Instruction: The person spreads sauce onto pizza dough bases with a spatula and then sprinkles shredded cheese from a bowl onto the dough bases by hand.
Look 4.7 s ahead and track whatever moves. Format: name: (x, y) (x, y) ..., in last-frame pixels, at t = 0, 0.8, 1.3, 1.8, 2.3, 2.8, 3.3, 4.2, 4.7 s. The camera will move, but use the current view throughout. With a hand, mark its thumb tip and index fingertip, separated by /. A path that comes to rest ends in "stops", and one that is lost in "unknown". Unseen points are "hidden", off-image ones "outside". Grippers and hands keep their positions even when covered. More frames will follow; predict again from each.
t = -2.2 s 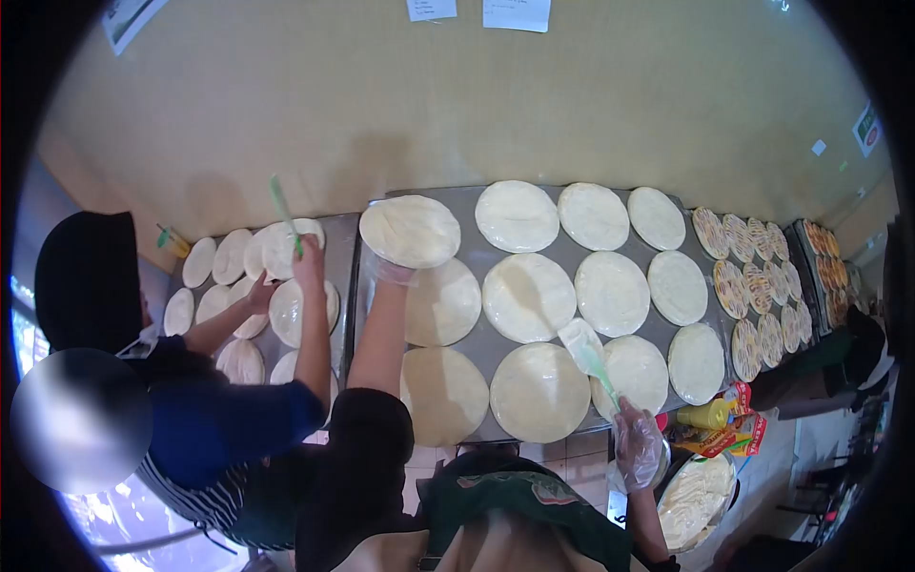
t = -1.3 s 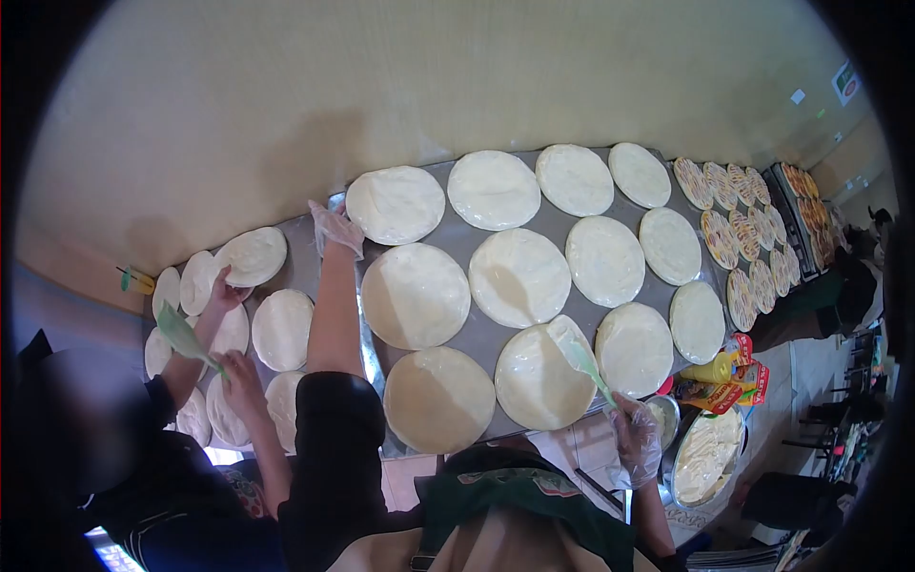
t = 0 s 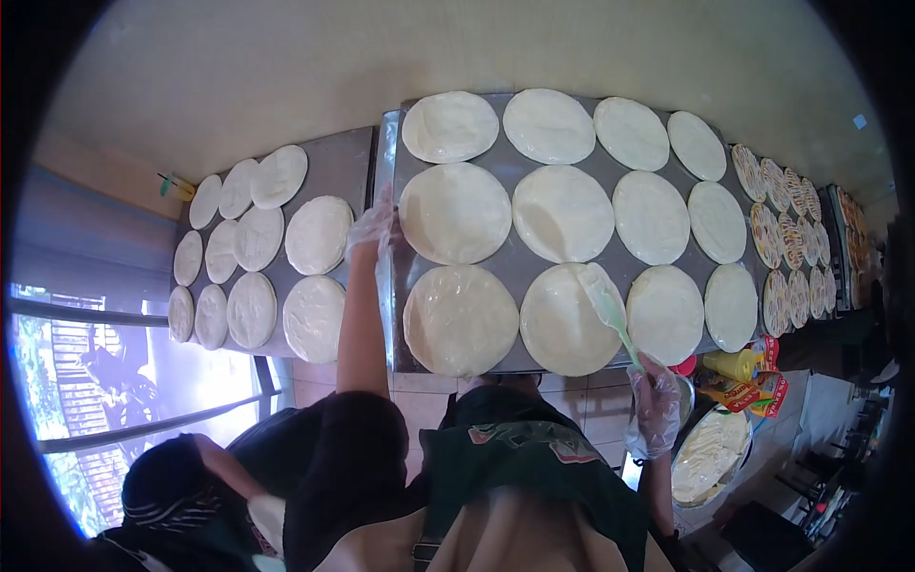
light green spatula: (609, 310) (596, 294) (596, 294) (597, 292) (611, 298) (746, 414) (715, 461) (675, 509) (675, 482)
left hand: (385, 185)/(404, 218) (390, 273)/(414, 293) (382, 161)/(389, 173) (408, 154)/(410, 174) (385, 126)/(392, 138) (389, 127)/(385, 131) (429, 105)/(449, 90) (781, 294)/(757, 259) unknown
right hand: (641, 377)/(643, 361) (635, 362)/(635, 345) (635, 359)/(636, 344) (634, 354)/(635, 337) (644, 361)/(646, 346) (720, 440)/(729, 436) (717, 523)/(718, 520) (686, 522)/(684, 522) (686, 490)/(682, 488)

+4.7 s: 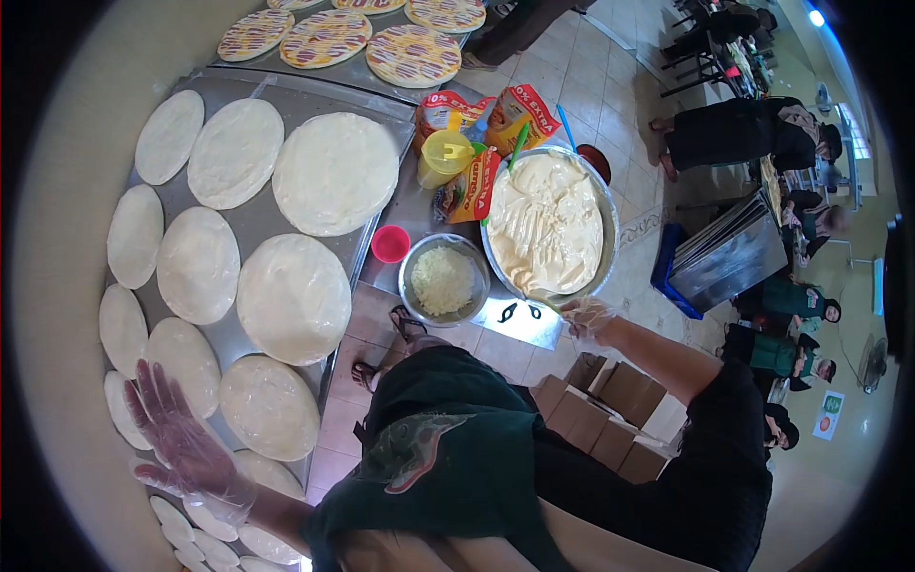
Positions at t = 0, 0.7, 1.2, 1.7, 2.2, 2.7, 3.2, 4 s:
light green spatula: (550, 302) (550, 281) (527, 270) (517, 276) (507, 282) (507, 282) hidden hidden
steel bowl of shredded cheese: (443, 280) (443, 280) (443, 280) (443, 280) (443, 280) (452, 290) (408, 380) (274, 489)
clear plastic wrap: (443, 280) (443, 280) (443, 280) (443, 280) (443, 280) (451, 288) (410, 364) (265, 503)
right hand: (560, 313)/(556, 312) (540, 257)/(541, 265) (552, 272)/(548, 273) (494, 281)/(495, 272) (471, 315)/(472, 319) (474, 306)/(476, 314) (479, 371)/(474, 354) (277, 564)/(271, 549)

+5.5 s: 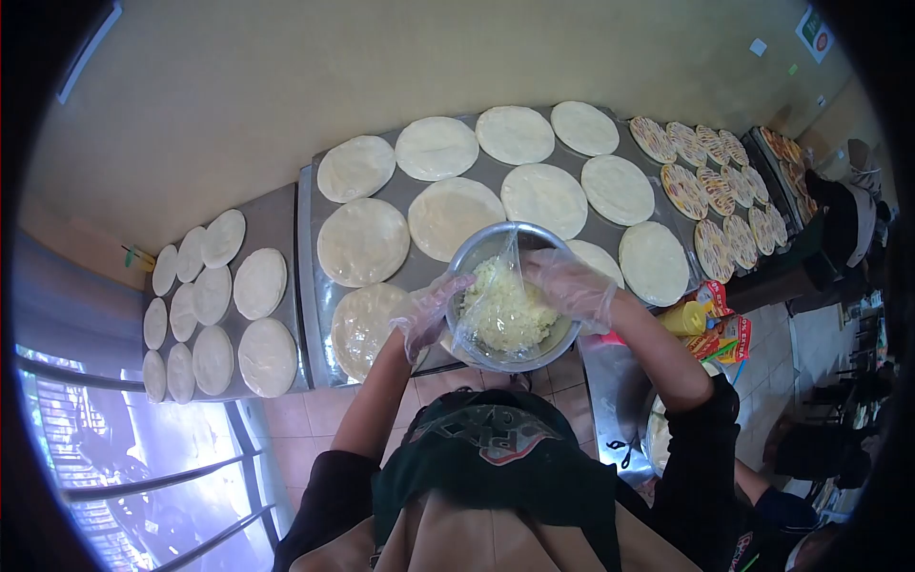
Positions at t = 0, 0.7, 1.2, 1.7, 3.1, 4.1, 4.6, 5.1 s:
steel bowl of shredded cheese: (512, 297) (616, 288) (650, 275) (650, 272) (567, 243) (567, 238) (572, 235) (564, 242)
clear plastic wrap: (493, 293) (605, 277) (632, 273) (627, 267) (530, 242) (529, 238) (537, 235) (528, 243)
left hand: (475, 306)/(475, 277) (554, 276)/(556, 275) (601, 262)/(589, 265) (602, 260)/(588, 266) (499, 254)/(499, 251) (497, 247)/(497, 245) (501, 242)/(506, 241) (489, 254)/(494, 251)
right hand: (531, 297)/(514, 270) (603, 311)/(588, 298) (639, 277)/(626, 266) (640, 271)/(628, 261) (648, 232)/(645, 229) (655, 273)/(648, 270) (685, 269)/(680, 269) (680, 262)/(673, 259)

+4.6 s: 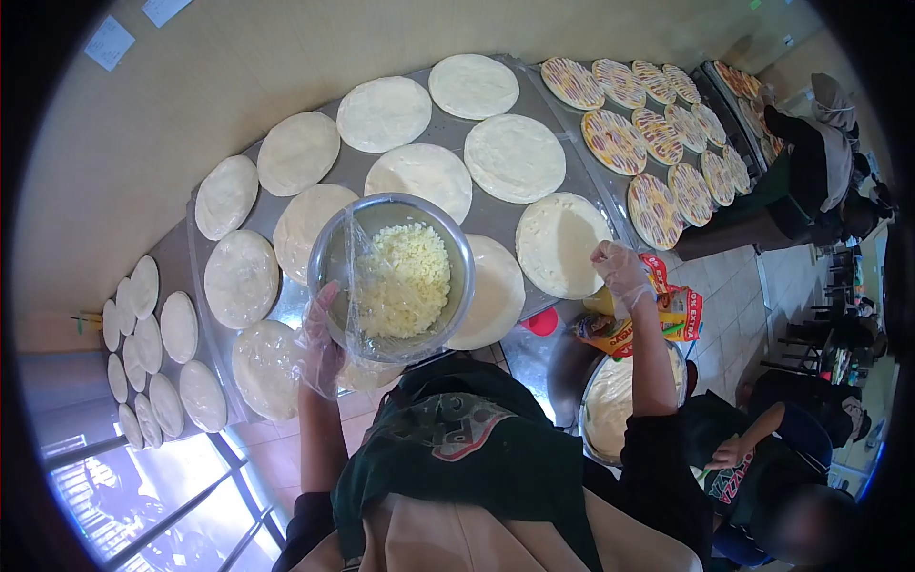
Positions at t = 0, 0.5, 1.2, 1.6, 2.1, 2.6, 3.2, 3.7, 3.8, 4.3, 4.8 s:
steel bowl of shredded cheese: (392, 279) (392, 281) (389, 280) (391, 279) (396, 277) (407, 282) (436, 299) (445, 299) (445, 296) (418, 290) (398, 292)
clear plastic wrap: (340, 293) (342, 295) (342, 296) (343, 293) (350, 289) (355, 301) (384, 300) (392, 306) (390, 305) (364, 303) (345, 303)
left hand: (324, 291)/(340, 278) (322, 301)/(336, 287) (318, 307)/(332, 290) (319, 302)/(334, 285) (323, 292)/(342, 281) (335, 298)/(346, 286) (378, 301)/(382, 290) (380, 301)/(384, 289) (377, 301)/(383, 288) (351, 301)/(360, 290) (331, 308)/(348, 295)
right hand: (603, 258)/(596, 257) (596, 247)/(587, 244) (583, 209)/(574, 205) (601, 225)/(596, 224) (607, 226)/(602, 222) (596, 213)/(591, 208) (460, 283)/(459, 278) (512, 247)/(504, 238) (562, 221)/(555, 214) (597, 226)/(590, 218) (569, 241)/(563, 235)

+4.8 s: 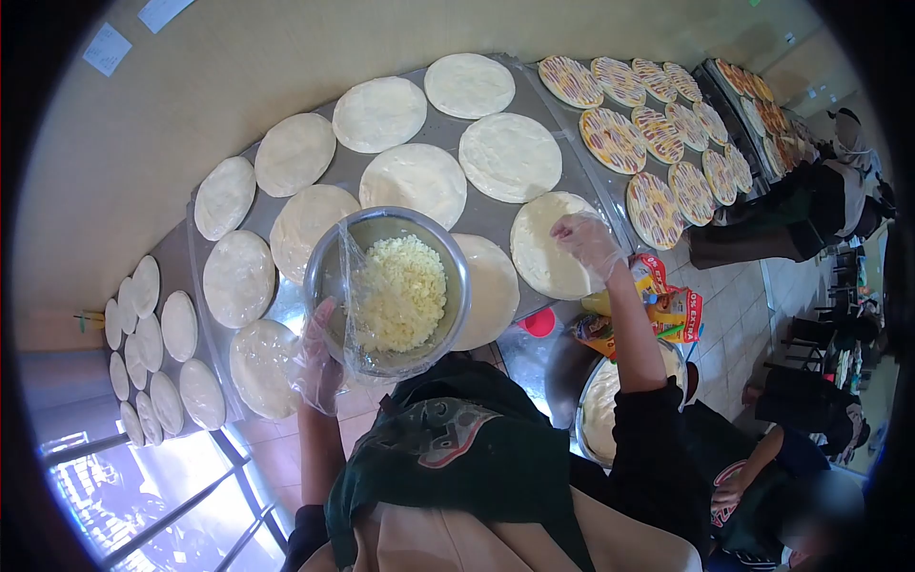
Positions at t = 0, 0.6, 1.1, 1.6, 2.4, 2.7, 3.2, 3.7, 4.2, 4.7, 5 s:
steel bowl of shredded cheese: (387, 292) (380, 293) (378, 295) (428, 309) (446, 307) (437, 301) (417, 290) (385, 281) (364, 285) (321, 299) (294, 317)
clear plastic wrap: (335, 303) (328, 307) (325, 306) (379, 315) (393, 306) (384, 301) (366, 292) (340, 284) (320, 292) (280, 307) (258, 330)
left hand: (320, 308)/(338, 294) (311, 328)/(327, 303) (309, 323)/(326, 302) (372, 314)/(373, 297) (384, 306)/(391, 297) (374, 301)/(381, 292) (354, 297)/(365, 286) (326, 293)/(340, 279) (306, 307)/(323, 295) (264, 323)/(280, 310) (245, 345)/(259, 328)
right hand: (564, 241)/(558, 234) (536, 253)/(531, 245) (572, 267)/(566, 264) (489, 320)/(477, 299) (576, 280)/(570, 263) (602, 279)/(597, 273) (602, 277)/(598, 269) (618, 255)/(615, 250) (614, 269)/(608, 261) (485, 246)/(481, 235) (452, 241)/(447, 238)

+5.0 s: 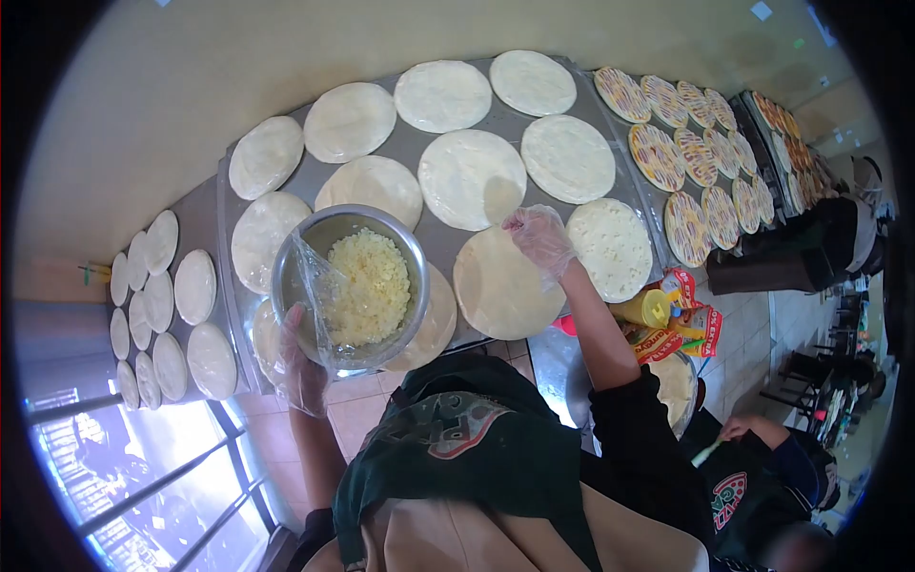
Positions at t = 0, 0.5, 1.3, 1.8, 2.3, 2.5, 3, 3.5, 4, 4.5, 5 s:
steel bowl of shredded cheese: (350, 286) (355, 295) (394, 310) (365, 295) (360, 295) (360, 292) (362, 289) (354, 294) (345, 299) stops
clear plastic wrap: (307, 296) (308, 315) (353, 321) (318, 313) (315, 310) (316, 307) (317, 301) (310, 308) (301, 318) (292, 322) (298, 326)
left hand: (293, 311)/(306, 295) (292, 322)/(303, 304) (339, 319)/(349, 318) (309, 317)/(318, 303) (302, 321)/(313, 304) (300, 317)/(314, 302) (305, 315)/(313, 298) (293, 329)/(307, 310) (287, 332)/(298, 315) stops
right hand: (515, 230)/(510, 227) (470, 242)/(464, 240) (428, 260)/(415, 250) (522, 236)/(517, 229) (550, 243)/(548, 247) (557, 265)/(554, 264) (546, 313)/(540, 311) (514, 321)/(508, 319) (491, 315)/(483, 314) (471, 301)/(472, 302) (467, 269)/(466, 264)

